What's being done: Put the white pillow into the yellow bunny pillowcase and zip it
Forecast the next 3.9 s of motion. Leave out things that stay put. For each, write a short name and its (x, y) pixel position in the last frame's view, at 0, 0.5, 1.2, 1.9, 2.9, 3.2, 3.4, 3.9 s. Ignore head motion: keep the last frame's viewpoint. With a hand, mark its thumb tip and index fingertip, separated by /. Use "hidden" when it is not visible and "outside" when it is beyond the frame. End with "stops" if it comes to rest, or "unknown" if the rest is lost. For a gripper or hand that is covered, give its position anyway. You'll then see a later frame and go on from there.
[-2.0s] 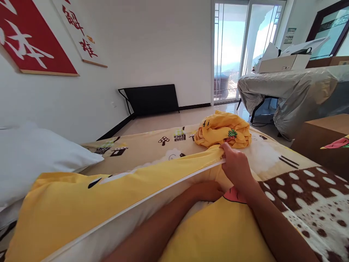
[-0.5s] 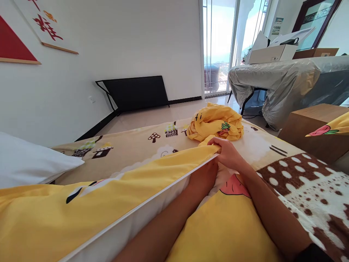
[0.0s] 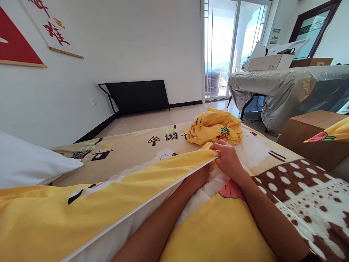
yellow bunny pillowcase: (131, 193) (132, 195) (130, 191) (132, 194) (137, 185) (136, 189) (136, 193) (142, 189)
white pillow: (134, 221) (138, 219) (145, 209) (146, 213) (195, 197) (200, 195) (209, 194) (207, 192)
left hand: (210, 165)/(212, 159) (212, 166)/(215, 160) (211, 178)/(218, 176) (214, 164)/(213, 155) (208, 167)/(207, 162) (206, 167)/(208, 162) (214, 171)/(218, 169) (212, 168)/(212, 170)
right hand: (219, 158)/(210, 153) (217, 162)/(205, 152) (216, 157)/(207, 153) (215, 157)/(205, 152) (213, 158)/(206, 153) stops

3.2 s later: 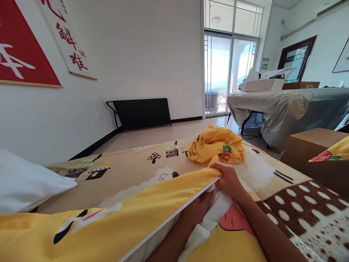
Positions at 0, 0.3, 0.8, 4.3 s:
yellow bunny pillowcase: (134, 217) (134, 223) (141, 218) (141, 217)
white pillow: (204, 226) (215, 225) (213, 222) hidden
left hand: (211, 190)/(212, 184) (219, 196)/(223, 194) (217, 193)/(217, 194) unknown

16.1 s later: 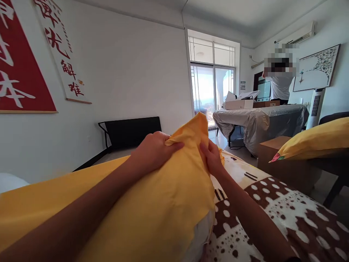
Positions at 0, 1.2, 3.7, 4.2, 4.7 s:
yellow bunny pillowcase: (147, 207) (119, 200) (139, 241) (85, 234) hidden
white pillow: (199, 240) outside (104, 236) (139, 239) (138, 227)
left hand: (184, 145)/(174, 157) (157, 130)/(139, 128) unknown
right hand: (199, 146)/(196, 148) (194, 194)/(193, 196) (197, 188)/(192, 175) (201, 213)/(201, 217) unknown

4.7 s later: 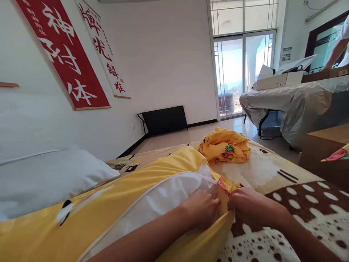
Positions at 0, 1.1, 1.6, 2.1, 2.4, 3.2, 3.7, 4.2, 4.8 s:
yellow bunny pillowcase: hidden hidden (129, 196) (129, 198) (130, 198) (135, 195) stops
white pillow: (155, 204) (154, 216) (151, 218) (147, 220) (145, 221) (146, 219) (145, 219) (149, 220) (145, 222)
left hand: (216, 211)/(215, 209) (228, 209)/(225, 210) unknown

